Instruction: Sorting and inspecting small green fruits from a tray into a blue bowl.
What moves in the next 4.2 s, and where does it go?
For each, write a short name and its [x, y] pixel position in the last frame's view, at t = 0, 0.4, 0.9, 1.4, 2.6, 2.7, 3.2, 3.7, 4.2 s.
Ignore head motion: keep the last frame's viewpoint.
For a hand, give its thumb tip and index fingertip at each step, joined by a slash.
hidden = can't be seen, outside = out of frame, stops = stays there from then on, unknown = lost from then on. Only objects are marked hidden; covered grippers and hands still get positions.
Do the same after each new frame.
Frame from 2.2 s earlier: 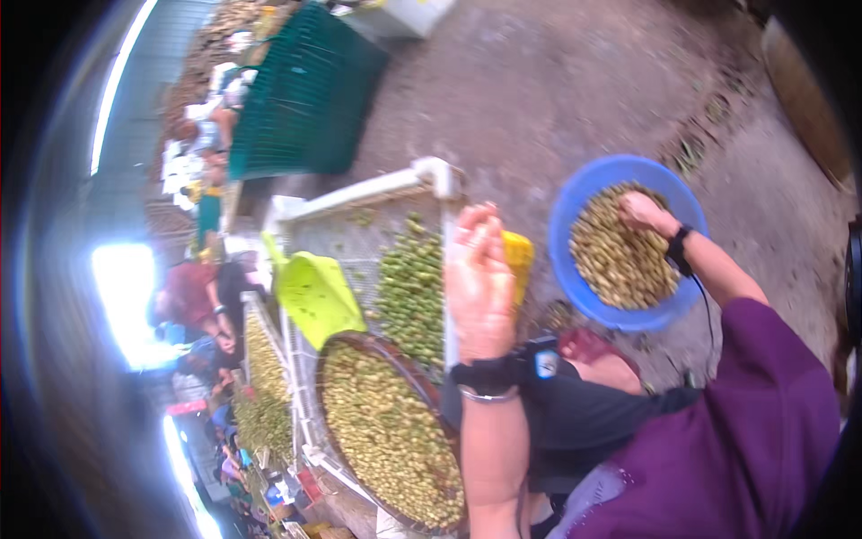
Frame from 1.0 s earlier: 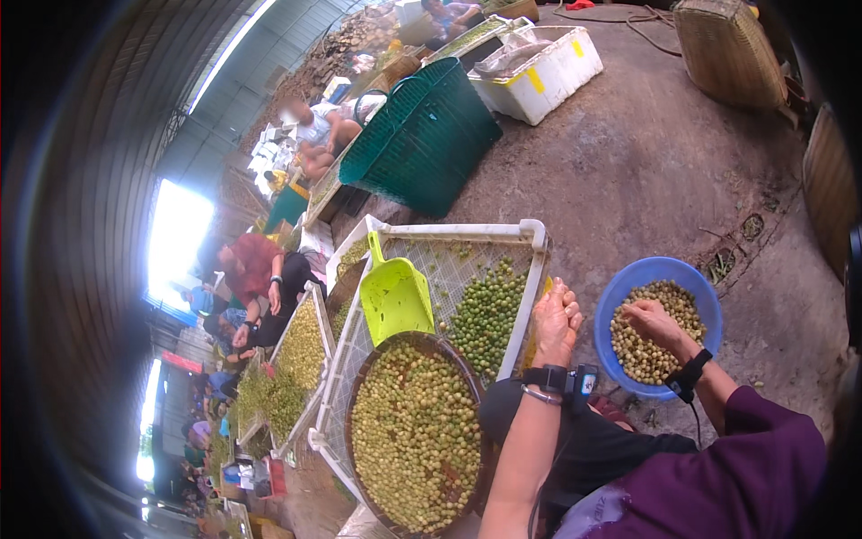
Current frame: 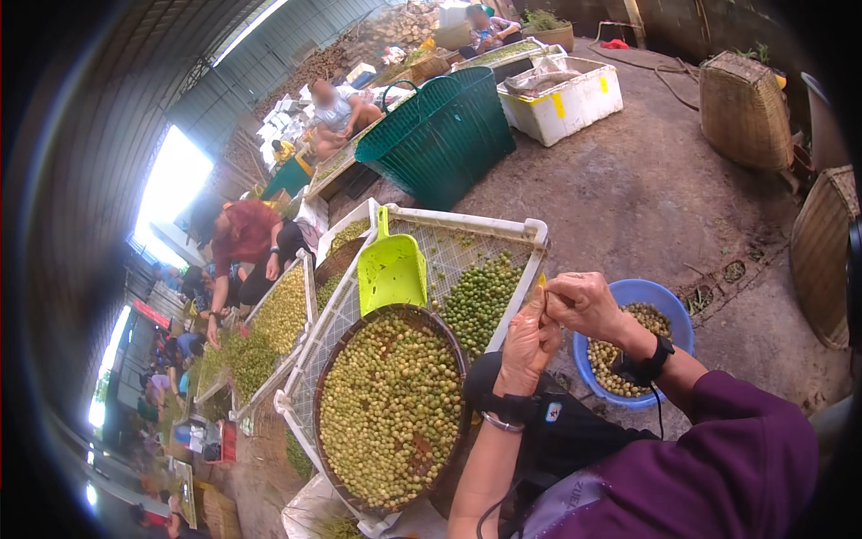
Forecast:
small bunch of dark green fruits: hidden hidden hidden hidden hidden hidden [432, 363] [485, 319] [489, 309]
left hand: [535, 289]/[546, 302] [500, 322]/[499, 312] [468, 339]/[458, 338] [359, 454]/[359, 451] [398, 429]/[392, 432] [397, 431]/[390, 433] [346, 469]/[342, 467] [311, 487]/[304, 479] [355, 465]/[347, 453]
right hand: [550, 297]/[549, 292] [568, 233]/[568, 245] [438, 345]/[428, 359] [395, 406]/[392, 412] [396, 425]/[398, 436] [397, 428]/[400, 439] [421, 351]/[419, 357] [479, 299]/[472, 304] [498, 284]/[475, 299]

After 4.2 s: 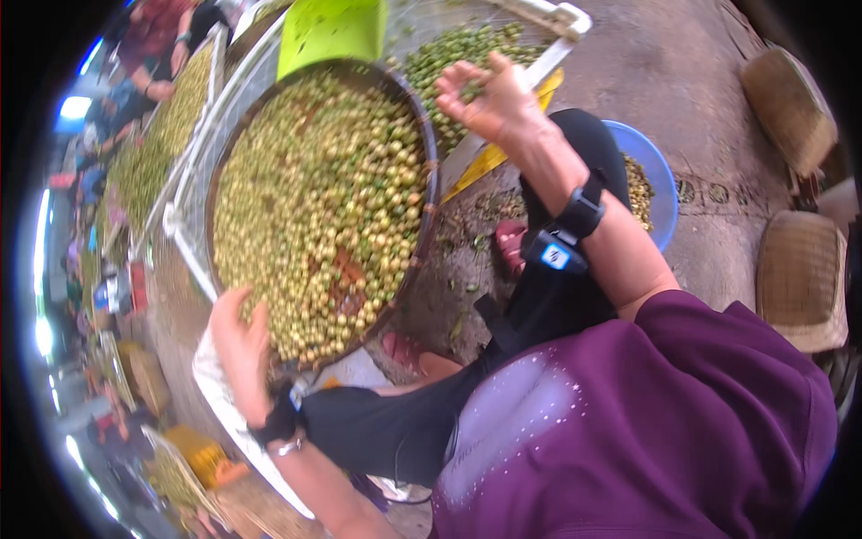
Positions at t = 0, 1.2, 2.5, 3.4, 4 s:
left hand: [258, 309]/[245, 292] [335, 254]/[334, 230] [353, 240]/[350, 224] [326, 253]/[323, 241] [313, 303]/[310, 277]
right hand: [495, 61]/[457, 70] [399, 77]/[405, 62] [368, 134]/[361, 116] [345, 201]/[337, 214] [347, 181]/[337, 190]

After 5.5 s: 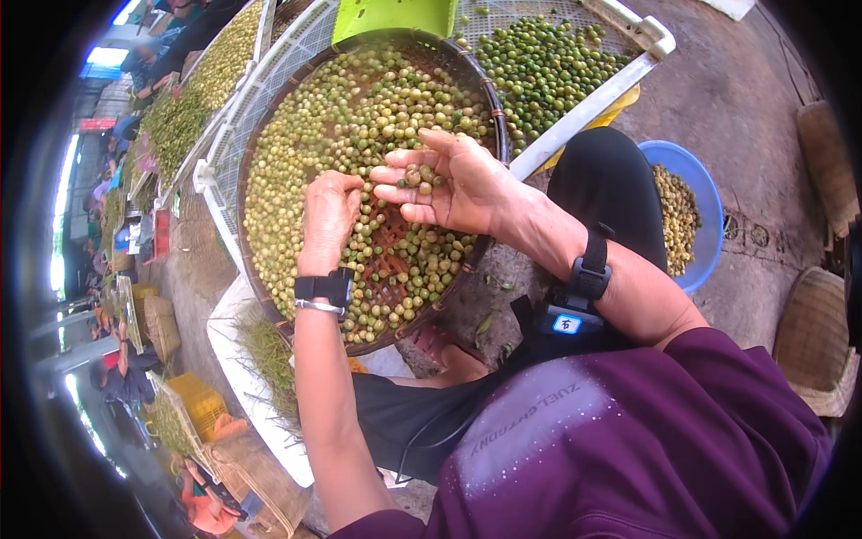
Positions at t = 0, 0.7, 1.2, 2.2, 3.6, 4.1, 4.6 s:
handful of pale yellow-green fruits: [420, 178] [412, 193] [407, 198] [393, 237] [383, 234] [384, 234] [385, 241]
left hand: [357, 190]/[355, 180] [356, 237]/[354, 220] [343, 233]/[341, 218] [369, 249]/[361, 230] [340, 259]/[340, 252] [344, 287]/[343, 275] [320, 287]/[317, 282]
right hand: [424, 134]/[394, 161] [403, 156]/[387, 175] [395, 162]/[383, 182] [379, 202]/[368, 219] [370, 210]/[362, 226] stops

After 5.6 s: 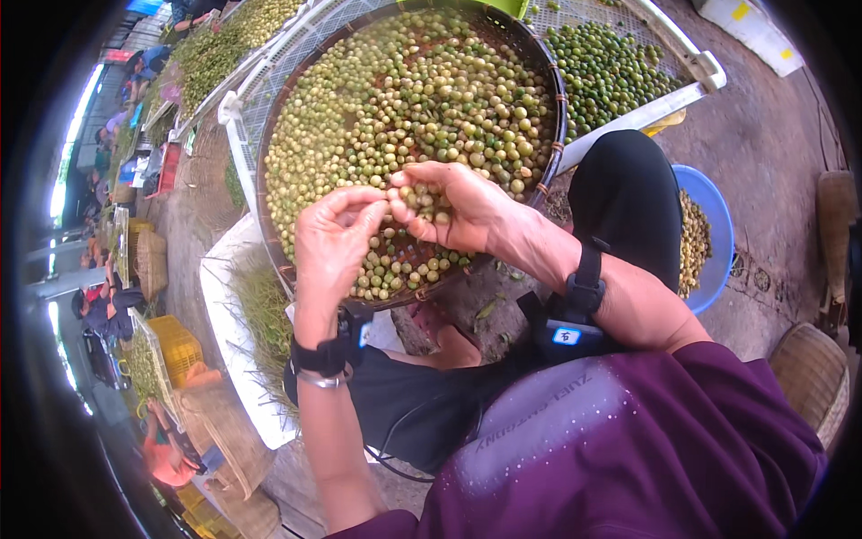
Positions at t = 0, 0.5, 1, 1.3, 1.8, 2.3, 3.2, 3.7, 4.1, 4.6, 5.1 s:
handful of pale yellow-green fruits: [424, 201] [430, 197] [424, 201] [424, 209] [436, 198] [447, 182] [431, 193] [425, 200] [414, 214] [411, 205] [397, 204]
left hand: [382, 202]/[388, 203] [364, 214]/[358, 208] [354, 238]/[351, 233] [318, 239]/[321, 235] [354, 242]/[344, 237] [349, 240]/[347, 234] [356, 232]/[357, 223] [351, 219]/[350, 209] [385, 207]/[386, 198] [307, 209]/[300, 195] [372, 238]/[368, 229]
right hand: [411, 168]/[398, 182] [418, 161]/[405, 178] [406, 169]/[398, 184] [401, 179]/[389, 191] [410, 155]/[402, 177] [425, 144]/[417, 159] [410, 160]/[405, 174] [407, 170]/[397, 185] [393, 184]/[383, 192] [402, 155]/[371, 182] [406, 149]/[355, 168]

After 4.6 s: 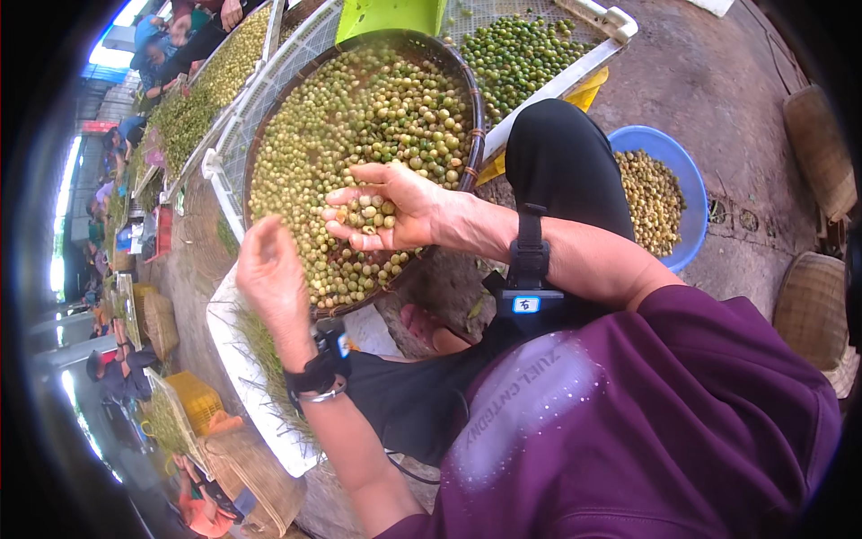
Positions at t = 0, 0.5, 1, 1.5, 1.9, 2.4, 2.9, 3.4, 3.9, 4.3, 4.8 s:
handful of pale yellow-green fruits: [369, 214] [357, 216] [375, 190] [370, 179] [381, 172] [398, 154] [390, 159] [369, 180] [382, 148] [417, 116] hidden
left hand: [284, 233]/[276, 223] [335, 244]/[330, 236] [368, 205]/[363, 192] [250, 280]/[237, 265] [338, 188]/[336, 172] [369, 187]/[370, 158] [373, 183]/[368, 170] [355, 183]/[348, 178] [370, 148]/[363, 139] [407, 96]/[405, 85] [349, 83]/[346, 72]
right hand: [353, 174]/[333, 202] [355, 169]/[317, 193] [360, 154]/[323, 163] [368, 140]/[331, 150] [379, 136]/[346, 141] [393, 118]/[373, 118] [389, 126]/[362, 125] [367, 147]/[358, 152] [378, 109]/[371, 118] [420, 73]/[415, 83] [658, 181]/[665, 173]

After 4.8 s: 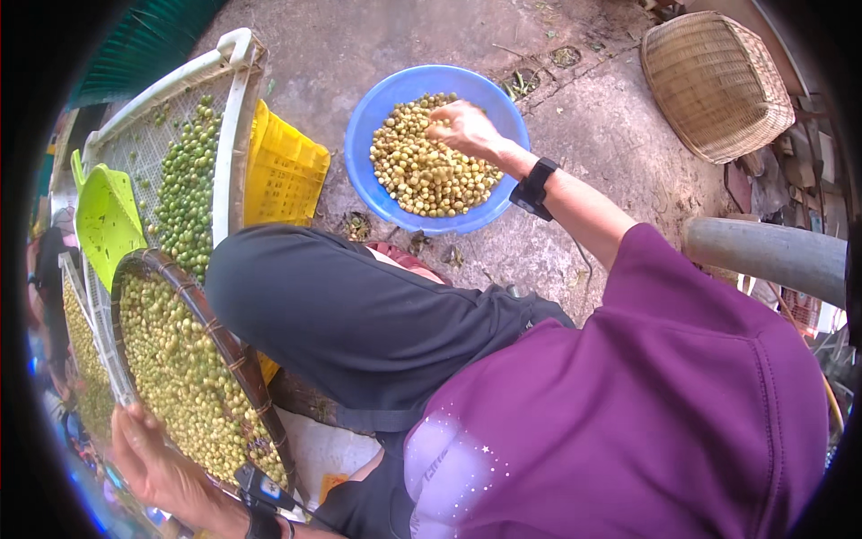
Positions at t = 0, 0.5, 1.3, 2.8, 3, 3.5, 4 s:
left hand: [125, 420]/[118, 403] [172, 421]/[165, 408] [186, 426]/[180, 409] outside outside [284, 515]/[273, 526] [265, 482]/[237, 485]
right hand: [424, 127]/[427, 110] [439, 136]/[430, 131] [442, 125]/[436, 121] outside/[247, 524] [264, 529]/[260, 518] [277, 501]/[282, 509] [255, 459]/[260, 462]

